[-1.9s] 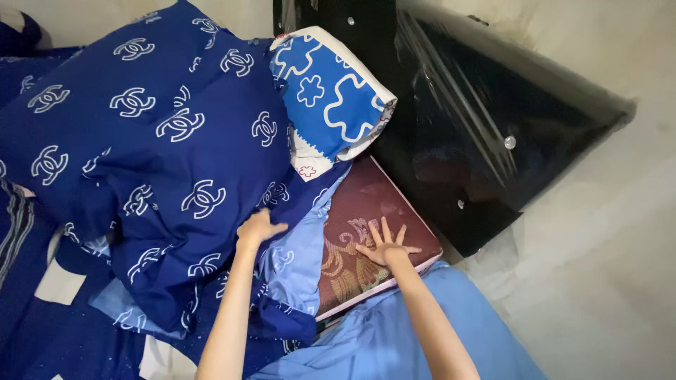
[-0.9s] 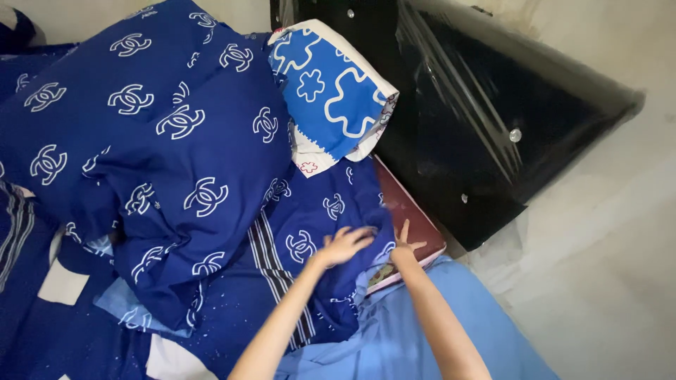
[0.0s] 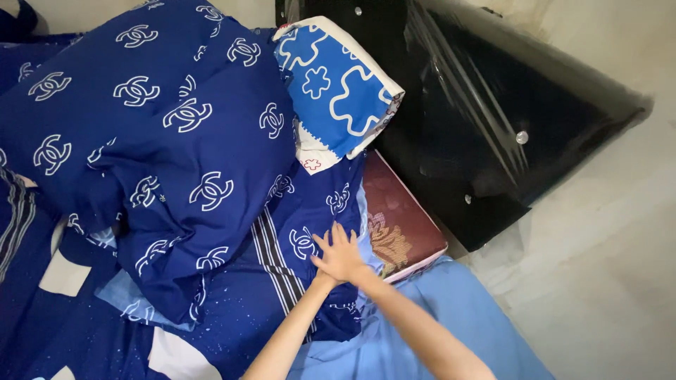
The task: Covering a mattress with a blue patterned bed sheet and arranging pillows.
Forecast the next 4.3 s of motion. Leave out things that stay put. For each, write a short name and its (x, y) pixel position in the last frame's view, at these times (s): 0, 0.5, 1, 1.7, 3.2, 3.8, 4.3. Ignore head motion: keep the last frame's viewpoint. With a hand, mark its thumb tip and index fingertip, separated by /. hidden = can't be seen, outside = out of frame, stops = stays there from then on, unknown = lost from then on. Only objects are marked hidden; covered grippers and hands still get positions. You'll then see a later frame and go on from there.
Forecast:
left hand: (357, 262)/(353, 234) (356, 269)/(353, 237) (355, 261)/(356, 244) (353, 232)/(357, 229) (351, 261)/(355, 238) (356, 259)/(359, 236) (370, 256)/(368, 234)
right hand: (312, 254)/(314, 236) (319, 255)/(317, 231) (351, 272)/(350, 239) (403, 260)/(404, 254) (377, 253)/(362, 254) (367, 270)/(369, 258) (437, 278)/(439, 283)

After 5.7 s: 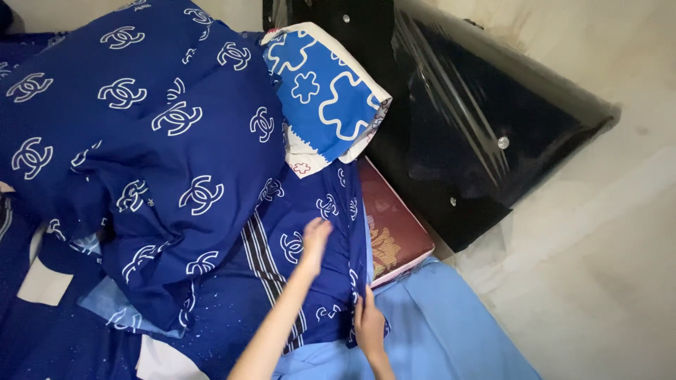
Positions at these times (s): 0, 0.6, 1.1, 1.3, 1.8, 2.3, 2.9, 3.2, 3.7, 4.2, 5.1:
left hand: (329, 224)/(323, 217) (335, 273)/(318, 231) (334, 281)/(323, 234) (335, 281)/(323, 234) (334, 280)/(323, 234) (334, 280)/(326, 234) (335, 281)/(326, 235) (334, 280)/(325, 234) (323, 277)/(325, 240) (332, 282)/(327, 235) (334, 281)/(328, 235)
right hand: (360, 298)/(365, 283) (351, 306)/(373, 288) (352, 307)/(369, 288) (352, 308)/(370, 289) (393, 245)/(392, 234) (349, 245)/(355, 231) (347, 254)/(370, 231) (349, 252)/(381, 227) (339, 246)/(324, 233) (365, 251)/(375, 239) (351, 280)/(349, 262)

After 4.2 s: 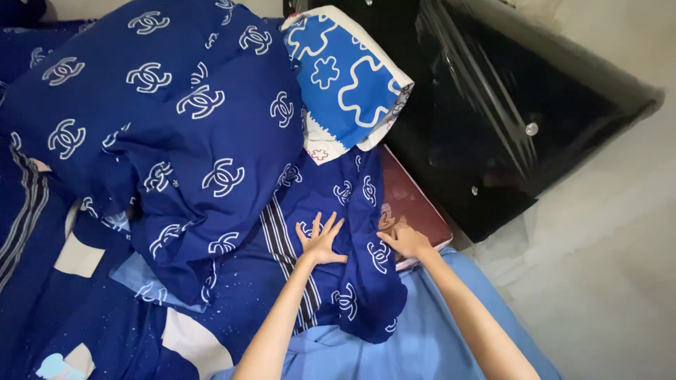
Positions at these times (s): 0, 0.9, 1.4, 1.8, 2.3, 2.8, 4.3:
right hand: (379, 237)/(389, 225) (364, 265)/(363, 247) (363, 265)/(366, 253) (365, 262)/(371, 252) (439, 242)/(450, 237) (411, 214)/(419, 201) (445, 247)/(452, 238)

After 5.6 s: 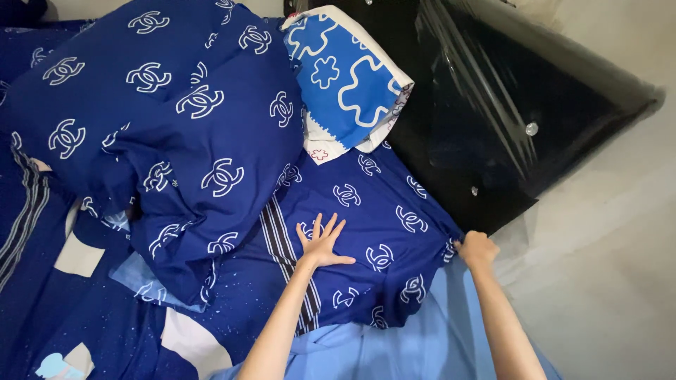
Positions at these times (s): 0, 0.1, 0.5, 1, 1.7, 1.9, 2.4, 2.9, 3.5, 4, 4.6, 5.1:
right hand: (456, 244)/(469, 243) (454, 248)/(467, 239) (439, 238)/(439, 230) (430, 266)/(450, 234) (412, 263)/(401, 246) (411, 258)/(406, 249) (450, 266)/(463, 240) (441, 266)/(456, 240) (439, 273)/(442, 255) (405, 312)/(407, 296) (401, 300)/(401, 265) (407, 305)/(414, 273)

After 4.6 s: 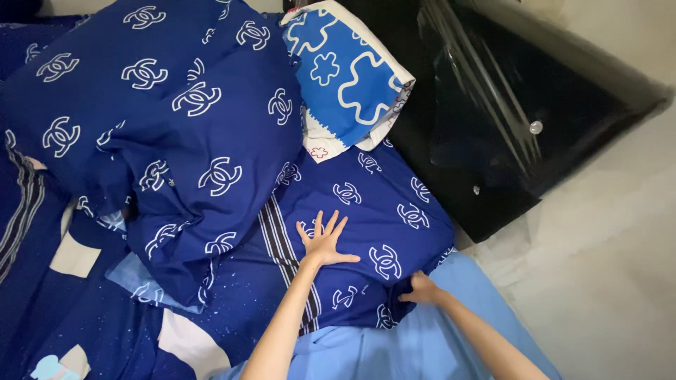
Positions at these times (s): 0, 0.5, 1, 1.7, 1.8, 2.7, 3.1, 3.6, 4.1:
right hand: (400, 300)/(400, 265) (406, 305)/(413, 273) (406, 292)/(416, 275) (425, 228)/(425, 208) (422, 230)/(420, 208) (456, 250)/(458, 253) (468, 250)/(467, 253) (456, 262)/(455, 263) (372, 238)/(370, 211)

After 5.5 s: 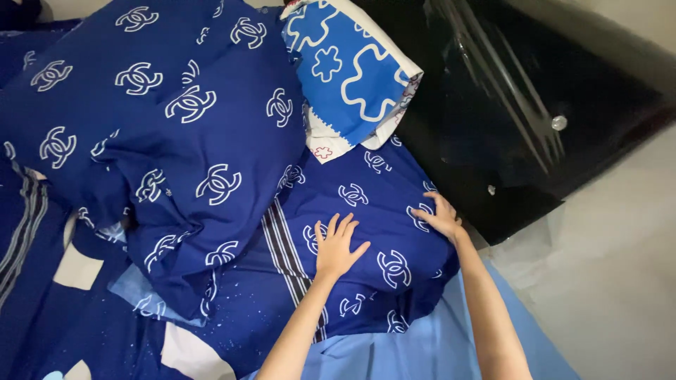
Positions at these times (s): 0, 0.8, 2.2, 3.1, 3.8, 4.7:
left hand: (368, 245)/(354, 223) (368, 245)/(354, 223) (369, 245)/(356, 223) (370, 246)/(357, 224) (372, 244)/(358, 223) (364, 274)/(368, 261)
right hand: (412, 212)/(426, 192) (430, 193)/(431, 194) (424, 204)/(440, 196) (434, 194)/(434, 197) (434, 205)/(441, 196) (346, 276)/(341, 238)

